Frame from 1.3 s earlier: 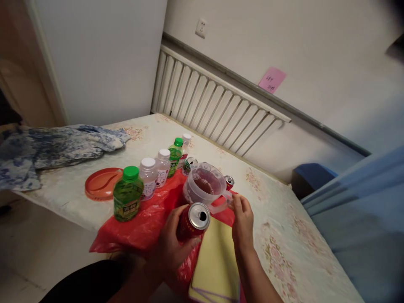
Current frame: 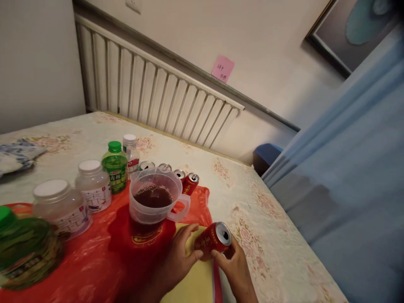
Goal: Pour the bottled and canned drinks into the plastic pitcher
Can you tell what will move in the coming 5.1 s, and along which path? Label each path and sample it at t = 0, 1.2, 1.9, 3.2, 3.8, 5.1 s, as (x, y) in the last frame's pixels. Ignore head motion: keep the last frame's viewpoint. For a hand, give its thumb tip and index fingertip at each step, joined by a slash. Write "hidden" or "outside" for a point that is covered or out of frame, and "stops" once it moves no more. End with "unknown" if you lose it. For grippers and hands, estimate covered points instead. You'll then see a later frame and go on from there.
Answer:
red drink can: (213, 240) (220, 199) (220, 197) (219, 194) (218, 193) (220, 200)
left hand: (196, 253)/(199, 227) (195, 248)/(200, 234) stops
right hand: (212, 250)/(216, 231) (217, 204)/(222, 198) (214, 203)/(220, 199) (212, 203)/(217, 196) (212, 203)/(217, 196) (213, 207)/(219, 204)

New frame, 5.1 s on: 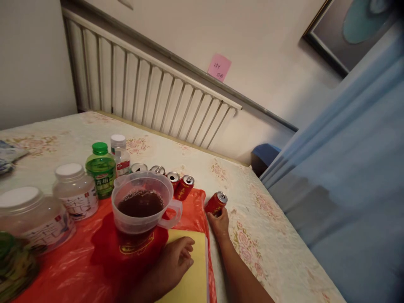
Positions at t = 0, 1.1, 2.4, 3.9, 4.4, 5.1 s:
clear plastic pitcher: (141, 212) (141, 212) (141, 212) (141, 216) (135, 214) (195, 198)
red drink can: (184, 188) (184, 188) (201, 222) (182, 262) (170, 270) (163, 244)
left hand: (188, 261)/(194, 245) (187, 261)/(194, 245) (190, 256)/(183, 220) (171, 302)/(182, 245) outside/(170, 251) (151, 275)/(159, 230)
right hand: (210, 211)/(215, 207) (217, 216)/(220, 212) (206, 223)/(209, 202) (181, 206)/(175, 212) (172, 195)/(173, 216) (237, 173)/(245, 192)

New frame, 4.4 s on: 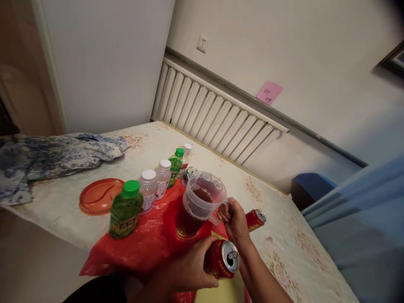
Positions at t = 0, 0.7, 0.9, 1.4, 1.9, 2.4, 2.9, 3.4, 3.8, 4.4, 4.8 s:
clear plastic pitcher: (199, 204) (257, 204) (268, 219) (269, 255) (264, 256) (261, 254) (258, 252) stops
red drink can: (222, 259) (214, 236) (213, 228) (213, 223) stops
left hand: (214, 287)/(224, 243) (208, 256)/(213, 223) (208, 245)/(210, 217) (210, 239)/(211, 213) stops
right hand: (230, 198)/(229, 215) (300, 193)/(308, 212) (312, 205)/(323, 229) (311, 230)/(326, 262) (298, 229)/(316, 259) (293, 225)/(311, 254) (289, 223)/(307, 251) (285, 221)/(304, 247) (283, 221)/(303, 246) stops

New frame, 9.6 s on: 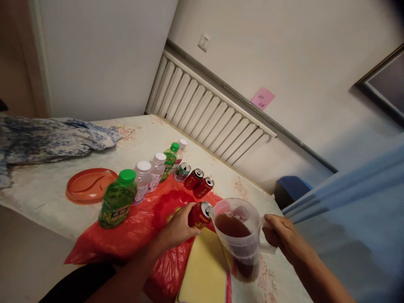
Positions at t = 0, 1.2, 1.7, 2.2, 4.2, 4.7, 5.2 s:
clear plastic pitcher: (238, 237) (193, 197) stops
red drink can: (201, 215) (208, 258) (219, 250) (232, 248) (254, 223) stops
left hand: (197, 230)/(199, 206) (202, 296)/(213, 247) (211, 279)/(218, 237) (227, 268)/(229, 238) (216, 259)/(222, 243) stops
right hand: (265, 213)/(277, 236) (221, 194)/(221, 208) (240, 219)/(233, 216) (223, 262)/(228, 239) (245, 231)/(249, 227) stops

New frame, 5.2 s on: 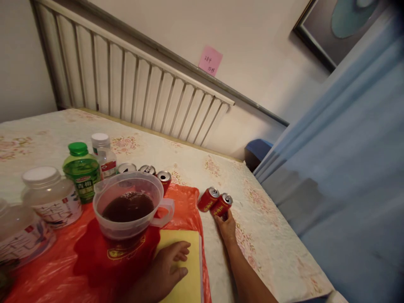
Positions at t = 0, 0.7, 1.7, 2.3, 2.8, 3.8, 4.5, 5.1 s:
clear plastic pitcher: (128, 215) (128, 215) (128, 215) (128, 215) (128, 215) (125, 220) (181, 199) (221, 262)
red drink can: (163, 181) (163, 181) (168, 182) (193, 228) (184, 252) (168, 270) (165, 263) (164, 241)
left hand: (181, 270)/(189, 247) (180, 271)/(189, 246) (176, 279)/(186, 250) (180, 267)/(174, 228) (177, 280)/(182, 236) outside/(166, 254) outside/(164, 245) (157, 269)/(164, 229)
right hand: (216, 214)/(221, 207) (225, 216)/(230, 212) (162, 185)/(168, 171) (200, 225)/(206, 202) (186, 257)/(193, 223) (161, 200)/(163, 219) (222, 176)/(232, 197) (261, 218)/(274, 243)

